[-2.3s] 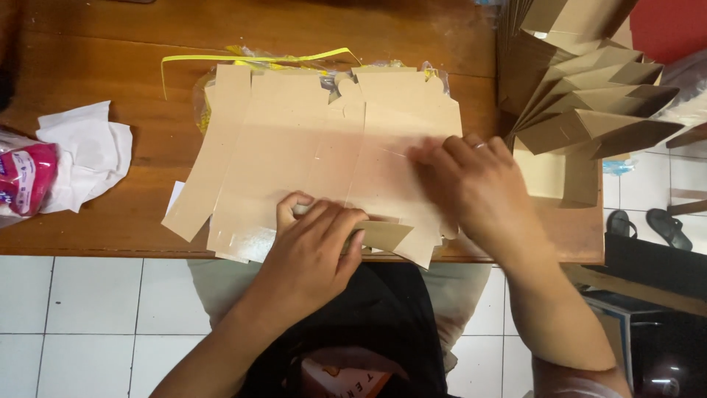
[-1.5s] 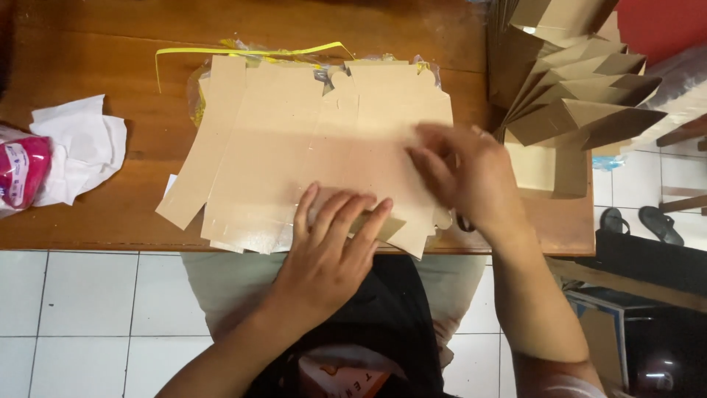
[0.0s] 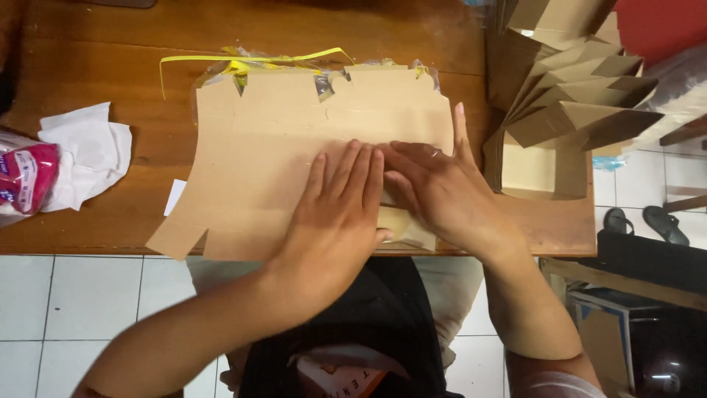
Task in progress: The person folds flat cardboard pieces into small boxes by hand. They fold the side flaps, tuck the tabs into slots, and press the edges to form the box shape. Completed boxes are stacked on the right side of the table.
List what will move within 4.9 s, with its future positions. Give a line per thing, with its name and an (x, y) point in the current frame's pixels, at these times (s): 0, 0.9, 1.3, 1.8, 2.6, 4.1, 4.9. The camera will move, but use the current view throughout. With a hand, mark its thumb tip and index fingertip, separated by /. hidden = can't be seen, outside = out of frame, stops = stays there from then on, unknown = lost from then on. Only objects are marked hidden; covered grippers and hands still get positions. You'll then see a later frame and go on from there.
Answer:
tan cardboard box blank: (315, 160) (334, 155) (332, 160) (324, 159) (319, 164) (327, 158) (326, 159)
left hand: (387, 235)/(376, 155) (378, 211)/(364, 177) (328, 248)/(334, 220) (326, 239)/(340, 236) (323, 235)/(333, 215) (349, 228)/(343, 202) (346, 226)/(344, 201)
right hand: (386, 178)/(375, 148) (397, 217)/(394, 139) (371, 239)/(369, 170) (388, 230)/(353, 209) (340, 202)/(353, 196) (355, 128)/(375, 99) (345, 125)/(365, 97)

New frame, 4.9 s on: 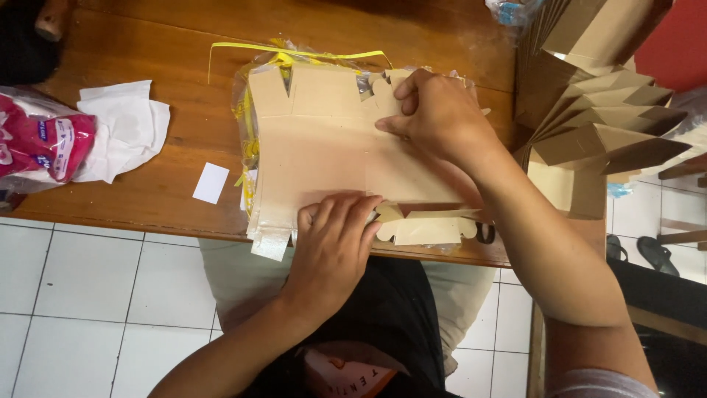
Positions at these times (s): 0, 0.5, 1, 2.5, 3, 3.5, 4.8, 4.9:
tan cardboard box blank: (362, 157) (364, 156) (365, 157) (370, 172) (374, 184) (377, 189) (369, 192) (369, 193)
left hand: (379, 223)/(381, 199) (381, 224)/(380, 200) (382, 226)/(382, 197) (362, 167)/(351, 107) (337, 148)/(328, 110) (350, 157)/(348, 100) (311, 159)/(281, 115) (312, 160)/(285, 103)
right hand: (381, 127)/(403, 102) (389, 123)/(397, 98) (379, 155)/(380, 130) (404, 161)/(390, 138) (409, 176)/(418, 170) (395, 188)/(399, 165) (367, 203)/(375, 148) (367, 202)/(374, 144)

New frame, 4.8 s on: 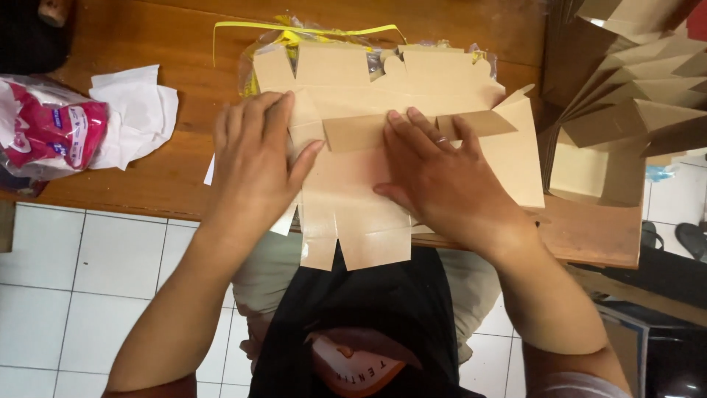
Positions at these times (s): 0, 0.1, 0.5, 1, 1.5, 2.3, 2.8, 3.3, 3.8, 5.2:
tan cardboard box blank: (381, 177) (382, 178) (383, 179) (402, 159) (406, 156) (406, 159) (405, 155) stops
left hand: (321, 143)/(289, 96) (322, 144)/(293, 83) (335, 166)/(325, 151) (344, 257)/(353, 191) (315, 225)/(316, 213) (316, 224)/(327, 212) (337, 204)/(320, 172) (348, 240)/(332, 205) (352, 233)/(350, 209) (360, 216)/(364, 217)
right hand: (379, 189)/(388, 130) (379, 188)/(387, 126) (379, 190)/(388, 126) (387, 165)/(406, 101) (383, 243)/(376, 200) (394, 246)/(374, 219) (390, 239)/(378, 219) (395, 242)/(381, 216) (395, 244)/(381, 220) (390, 247)/(377, 217)

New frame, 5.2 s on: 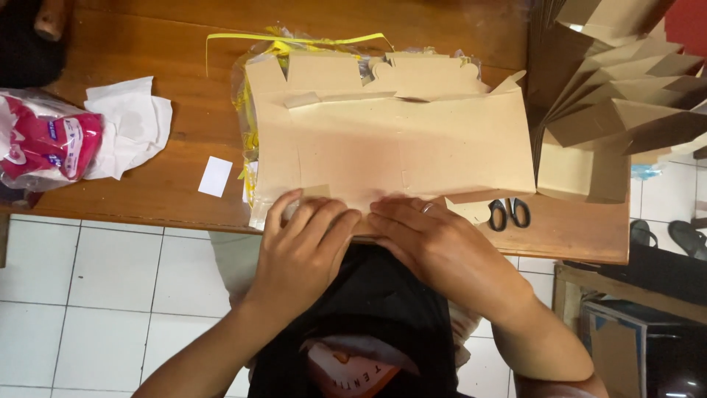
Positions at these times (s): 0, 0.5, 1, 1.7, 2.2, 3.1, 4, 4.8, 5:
tan cardboard box blank: (393, 153) (393, 139) (393, 136) (391, 136) (391, 130) (390, 131) (393, 131) (392, 135) (401, 126)
left hand: (351, 216)/(354, 217) (355, 199)/(343, 179) (396, 240)/(372, 190) (388, 232)/(361, 184) (407, 196)/(394, 189) (409, 205)/(399, 192) (410, 195)/(402, 165) (450, 184)/(448, 169) (403, 203)/(423, 197)
right hand: (381, 246)/(368, 217) (415, 209)/(379, 175) (405, 196)/(390, 170) (432, 200)/(441, 162) (424, 182)/(437, 174) (422, 187)/(429, 165) (477, 209)/(480, 154) (488, 198)/(525, 185) (507, 227)/(505, 210)

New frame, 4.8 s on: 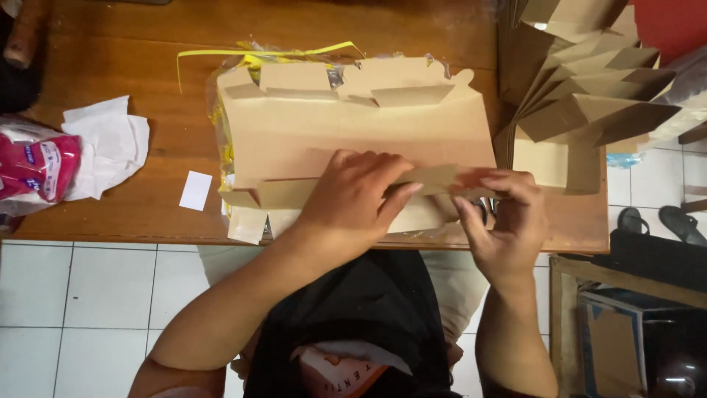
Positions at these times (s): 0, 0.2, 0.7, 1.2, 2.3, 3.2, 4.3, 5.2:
tan cardboard box blank: (359, 144) (366, 134) (368, 137) (376, 162) (375, 129) (374, 130) (391, 133) (401, 228)
left hand: (416, 188)/(415, 173) (373, 209)/(390, 202) (340, 225)/(361, 214) (332, 232)/(330, 207) (365, 191)/(322, 174) (314, 173)/(309, 145) (334, 173)/(327, 156) (326, 206)/(344, 175)
right hand: (456, 199)/(488, 185) (476, 226)/(474, 210) (465, 147)/(472, 127) (435, 270)/(438, 201) (417, 195)/(424, 164) (473, 151)/(478, 130) (422, 168)/(433, 143) (441, 179)/(424, 159)

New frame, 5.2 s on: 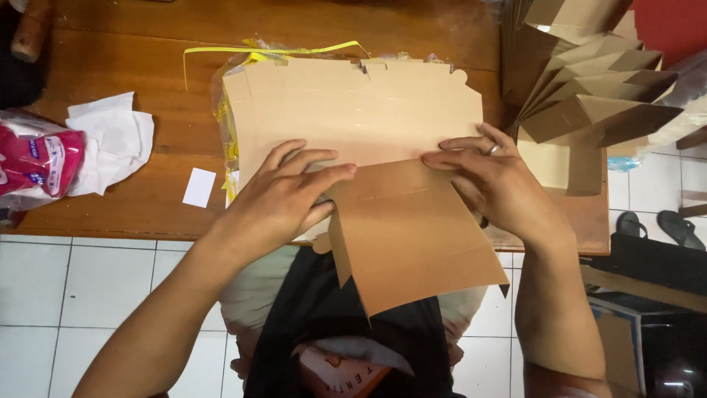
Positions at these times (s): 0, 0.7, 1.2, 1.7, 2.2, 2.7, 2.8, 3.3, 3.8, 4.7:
tan cardboard box blank: (407, 227) (419, 179) (404, 199) (389, 212) (394, 211) (390, 181) (389, 179) (374, 222) (371, 222) (371, 204)
left hand: (332, 205)/(350, 174) (313, 170)/(354, 141) (304, 165)/(339, 156) (296, 189)/(339, 183) (307, 203)/(349, 187) (330, 155)/(326, 137) (324, 156)/(327, 151) (282, 182)/(332, 174) (318, 203)/(358, 177) (316, 144)/(314, 88)
right hand: (446, 179)/(430, 159) (491, 174)/(467, 145) (476, 171)/(446, 162) (454, 184)/(428, 185) (464, 195)/(429, 187) (431, 158)/(447, 143) (424, 158)/(440, 143) (456, 210)/(422, 171) (434, 218)/(428, 146) (440, 131)/(473, 70)

